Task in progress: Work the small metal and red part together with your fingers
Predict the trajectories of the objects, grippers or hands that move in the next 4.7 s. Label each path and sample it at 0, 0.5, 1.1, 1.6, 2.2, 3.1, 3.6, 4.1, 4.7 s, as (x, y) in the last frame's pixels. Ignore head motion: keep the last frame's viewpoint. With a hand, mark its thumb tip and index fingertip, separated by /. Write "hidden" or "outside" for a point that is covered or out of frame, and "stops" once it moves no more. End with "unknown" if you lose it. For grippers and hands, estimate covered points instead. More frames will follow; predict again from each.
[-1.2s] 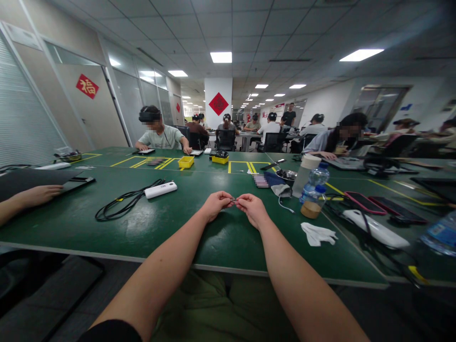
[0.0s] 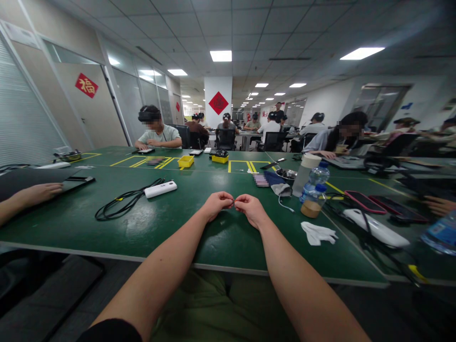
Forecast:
small metal and red part: (234, 201) (234, 202) (231, 204) hidden hidden hidden (149, 206) (217, 196) (239, 204)
left hand: (233, 203)/(233, 200) (234, 203)/(233, 199) (234, 203)/(236, 200) (238, 204)/(237, 203) (231, 200)/(230, 201) (168, 199)/(167, 201) (143, 188)/(151, 195) (212, 186)/(220, 195) (230, 209)/(240, 201)
right hand: (234, 204)/(237, 201) (234, 206)/(236, 203) (232, 210)/(227, 203) (232, 206)/(230, 200) (234, 204)/(237, 191) (235, 203)/(236, 193) (235, 204)/(234, 196) (236, 204)/(234, 199) (246, 207)/(241, 207)

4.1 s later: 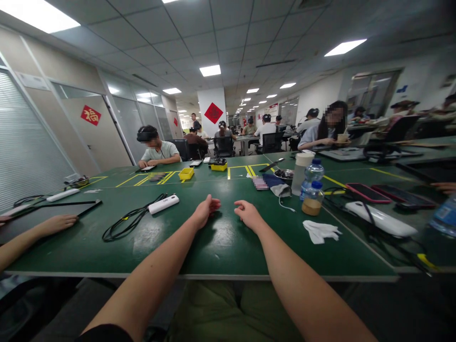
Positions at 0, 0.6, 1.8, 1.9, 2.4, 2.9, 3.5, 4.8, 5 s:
small metal and red part: (217, 205) (239, 210) (236, 214) stops
left hand: (211, 195)/(220, 203) (231, 217)/(241, 207) (231, 215)/(234, 214) (231, 211)/(233, 209) stops
right hand: (236, 210)/(234, 206) (246, 212)/(242, 212) (238, 213)/(236, 214) (238, 211)/(236, 211) (238, 207)/(236, 206) (236, 212)/(234, 209) (238, 208)/(236, 208) stops

